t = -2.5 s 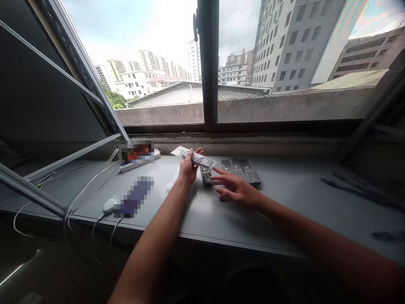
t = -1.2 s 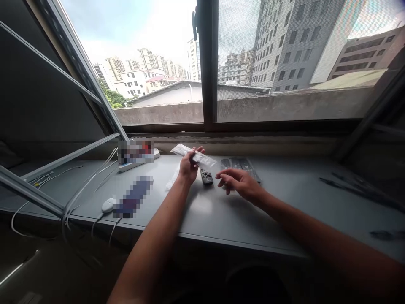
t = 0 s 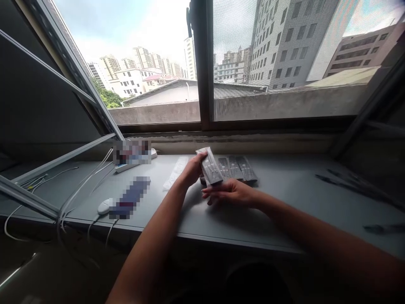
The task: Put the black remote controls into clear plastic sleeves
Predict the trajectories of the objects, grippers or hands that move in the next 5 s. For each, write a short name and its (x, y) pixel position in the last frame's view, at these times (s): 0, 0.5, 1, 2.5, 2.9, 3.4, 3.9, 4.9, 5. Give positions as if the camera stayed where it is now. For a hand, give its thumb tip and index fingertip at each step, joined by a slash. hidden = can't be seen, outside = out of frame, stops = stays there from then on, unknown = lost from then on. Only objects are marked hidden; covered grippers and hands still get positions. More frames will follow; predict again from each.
black remote in a clear sleeve: (209, 166) (215, 175) (216, 173) (212, 161) stops
left hand: (208, 151)/(205, 162) (217, 158)/(215, 169) (220, 162)/(228, 169) (215, 157)/(218, 156) (217, 159)/(219, 156) (218, 160)/(219, 157) (217, 161)/(218, 154) (217, 163)/(211, 151) (216, 163)/(209, 152)
right hand: (213, 196)/(203, 193) (213, 200)/(208, 201) unknown

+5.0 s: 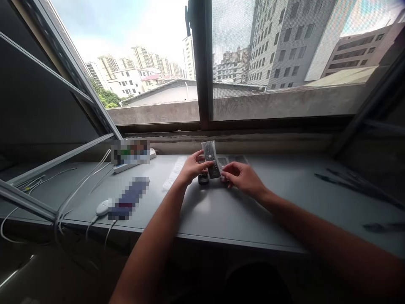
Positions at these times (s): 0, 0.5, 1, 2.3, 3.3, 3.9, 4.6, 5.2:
black remote in a clear sleeve: (211, 160) (209, 163) (213, 169) (211, 175) stops
clear plastic sleeve: (174, 172) (174, 172) (174, 172) (206, 162) (206, 156) (207, 158) (203, 160) (201, 164)
left hand: (216, 163)/(209, 151) (210, 165)/(206, 156) (211, 161)/(211, 161) (201, 152)/(202, 151) (212, 154)/(219, 159) (203, 151)/(205, 154) (184, 151)/(192, 149) (181, 155)/(191, 153)
right hand: (221, 173)/(223, 173) (221, 174)/(222, 176) (221, 174)/(221, 176) (217, 179)/(214, 180) (225, 171)/(218, 170) (225, 171)/(215, 165) (219, 179)/(211, 175) (216, 182)/(208, 166)

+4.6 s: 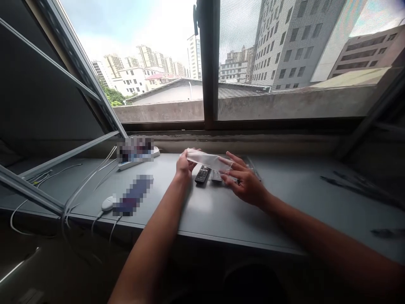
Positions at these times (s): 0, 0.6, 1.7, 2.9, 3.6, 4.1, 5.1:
black remote control: (203, 174) (203, 174) (203, 174) (203, 174) (204, 175) (202, 196) (228, 171)
clear plastic sleeve: (208, 160) (205, 164) (200, 157) (192, 154) stops
left hand: (188, 150)/(196, 148) (185, 154)/(194, 153) (203, 151)/(206, 153) (196, 148)/(196, 150) (189, 147)/(191, 149) stops
right hand: (223, 179)/(215, 174) (220, 182)/(213, 166) (220, 182)/(215, 166) (223, 179)/(217, 163) (207, 203)/(199, 188) (209, 206)/(209, 205) (230, 165)/(219, 171)

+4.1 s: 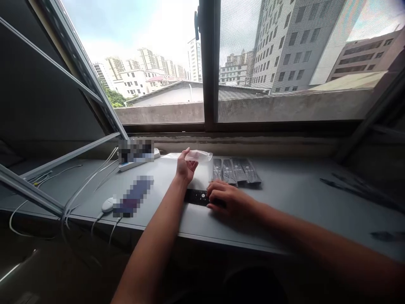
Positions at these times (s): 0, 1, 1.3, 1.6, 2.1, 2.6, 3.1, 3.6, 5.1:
black remote control: (202, 198) (228, 172) (226, 175) (231, 170) (233, 171) (232, 171) (233, 173) (230, 171) (230, 179)
right hand: (210, 208)/(209, 206) (230, 166)/(219, 173) (228, 168)/(222, 172) (232, 165)/(224, 168) (234, 164)/(226, 166) (233, 164)/(228, 166) (233, 163)/(228, 166) (231, 164)/(226, 165) (224, 175)/(221, 177)

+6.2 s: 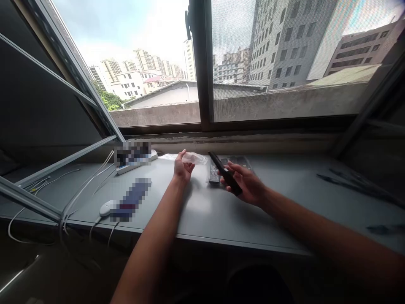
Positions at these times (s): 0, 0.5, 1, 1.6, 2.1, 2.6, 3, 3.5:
black remote control: (225, 174) (229, 166) (221, 168) (217, 171) (216, 176) (217, 176) (216, 173) (218, 173)
left hand: (187, 150)/(187, 153) (186, 150)/(186, 154) (186, 150)/(186, 153) (185, 149)/(185, 153) (181, 149)/(184, 152) (183, 149)/(187, 151) (199, 149)/(204, 151) (212, 160)/(215, 162)
right hand: (228, 163)/(222, 166) (230, 163)/(223, 165) (221, 174)/(220, 165) (218, 177)/(213, 169) (219, 174)/(214, 170) (219, 173)/(214, 171) (218, 174)/(218, 165) (218, 174)/(221, 161)

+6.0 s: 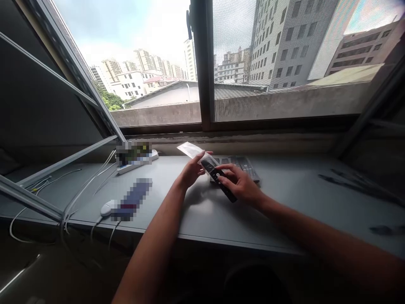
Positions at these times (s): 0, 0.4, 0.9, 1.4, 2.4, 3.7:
black remote control: (218, 177) (217, 182) (219, 178) (217, 174) (218, 164) (218, 164)
clear plastic sleeve: (197, 155) (192, 155) (200, 159) (204, 160) (208, 148) (206, 145)
left hand: (205, 151)/(211, 154) (191, 147)/(199, 147) (206, 153)/(213, 157) (208, 153)/(210, 158) (210, 154)/(206, 161) (213, 158)/(208, 166)
right hand: (219, 178)/(215, 170) (216, 182)/(213, 175) (219, 178)/(223, 157) (217, 177)/(217, 169) (220, 171)/(222, 177) (220, 171)/(221, 176)

